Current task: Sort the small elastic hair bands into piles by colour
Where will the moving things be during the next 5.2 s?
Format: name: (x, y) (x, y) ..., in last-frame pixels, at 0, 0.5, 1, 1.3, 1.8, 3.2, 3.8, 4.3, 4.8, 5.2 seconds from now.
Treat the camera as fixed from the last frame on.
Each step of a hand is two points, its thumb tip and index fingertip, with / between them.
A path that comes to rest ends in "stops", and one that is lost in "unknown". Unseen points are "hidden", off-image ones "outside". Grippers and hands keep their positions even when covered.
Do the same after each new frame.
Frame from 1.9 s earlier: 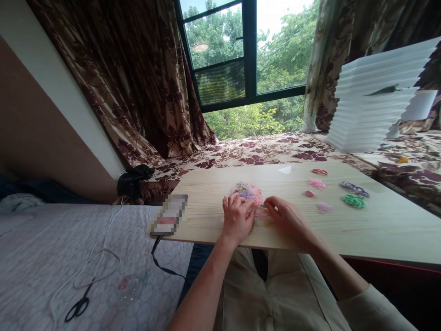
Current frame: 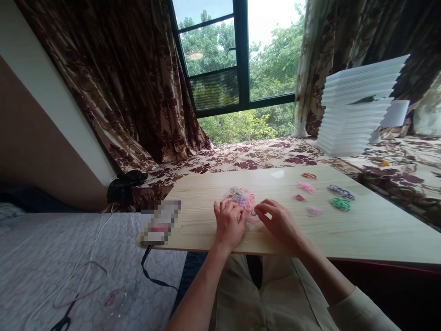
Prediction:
green hair band: (254, 212) (315, 199) (351, 198) (339, 201) hidden hidden hidden hidden hidden hidden
right hand: (257, 209)/(254, 214) (311, 196)/(307, 196) (352, 195)/(348, 197) (341, 191)/(334, 193) (297, 192)/(289, 191) (257, 209)/(248, 211) (264, 205)/(256, 203) (259, 206)/(256, 208) (252, 207)/(250, 210) (252, 209)/(249, 212)

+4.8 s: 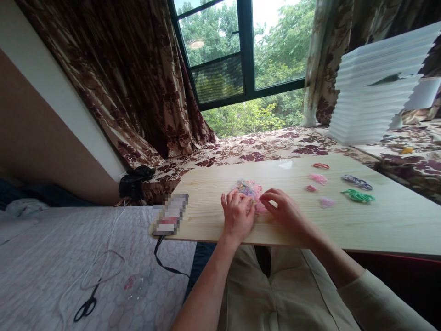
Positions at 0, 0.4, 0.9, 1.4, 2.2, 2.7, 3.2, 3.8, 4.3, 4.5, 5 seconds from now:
thin pale yellow elastic band: hidden hidden (256, 201) (261, 198) (301, 176) hidden hidden hidden hidden hidden hidden
left hand: (253, 204)/(254, 200) (252, 203)/(254, 205) (252, 203)/(254, 204) (250, 202)/(253, 203) (248, 202)/(251, 202) (243, 201)/(248, 201) (239, 200)/(245, 200) (251, 207)/(258, 199) (253, 206)/(253, 205) (249, 205)/(251, 207) (252, 207)/(255, 205)
right hand: (261, 200)/(258, 202) (261, 201)/(257, 204) (259, 202)/(254, 199) (263, 200)/(259, 202) (304, 176)/(302, 177) (282, 181)/(278, 184) (271, 200)/(264, 202) stops

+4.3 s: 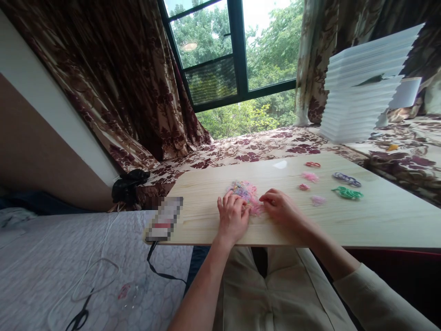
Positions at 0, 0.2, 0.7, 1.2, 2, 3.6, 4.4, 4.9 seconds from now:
left hand: (247, 207)/(247, 206) (243, 207)/(245, 208) (246, 208)/(249, 206) (242, 206)/(246, 206) (243, 198)/(247, 195) (247, 201)/(253, 198) (236, 204)/(243, 197) (237, 205)/(242, 199)

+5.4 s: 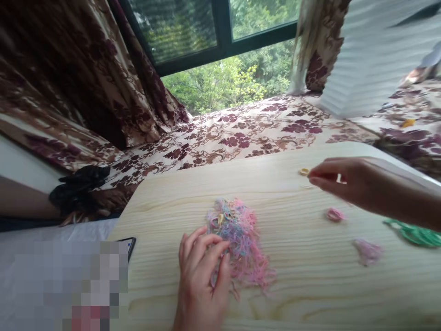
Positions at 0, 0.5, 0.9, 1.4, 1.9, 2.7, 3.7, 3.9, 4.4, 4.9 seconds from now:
heap of mixed pastel elastic bands: (238, 239) (238, 239) (230, 238) (226, 222) (231, 221) stops
left hand: (212, 260)/(222, 249) (222, 275)/(209, 238) (248, 282)/(217, 220) (218, 204)/(215, 193) (216, 222)/(223, 223) (229, 238)/(225, 240) (230, 233)/(232, 240) (229, 232)/(232, 240) (230, 234)/(234, 243) (233, 235)/(236, 245)
right hand: (303, 175)/(304, 182) (263, 256)/(272, 267) (250, 252)/(259, 257) (261, 223)/(264, 233) (262, 233)/(269, 243) (258, 230)/(266, 242) (255, 228)/(258, 239) (249, 228)/(249, 236) (248, 234)/(247, 242) (242, 236)/(247, 253)

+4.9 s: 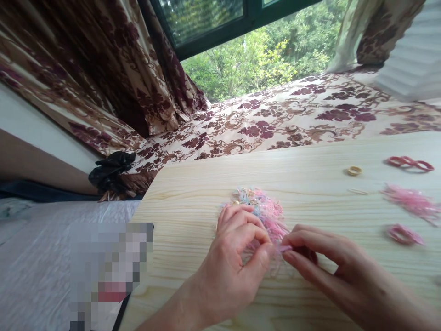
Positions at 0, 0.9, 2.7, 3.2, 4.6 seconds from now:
left hand: (266, 241)/(270, 253) (263, 240)/(269, 250) (248, 223)/(254, 221) (249, 231)/(261, 229) (250, 230)/(261, 235)
right hand: (279, 245)/(284, 265) (292, 246)/(287, 260) (330, 231)/(315, 234) (300, 242)/(296, 254) (295, 243)/(292, 256)

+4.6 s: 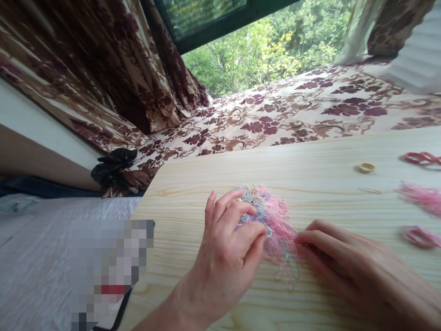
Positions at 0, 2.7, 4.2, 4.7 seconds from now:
thin lilac elastic band: (295, 241) (343, 252) outside hidden
left hand: (254, 229)/(266, 235) (251, 222)/(258, 224) (254, 230)/(260, 230) (253, 228)/(259, 229)
right hand: (303, 244)/(299, 257) (368, 253)/(386, 280) outside outside

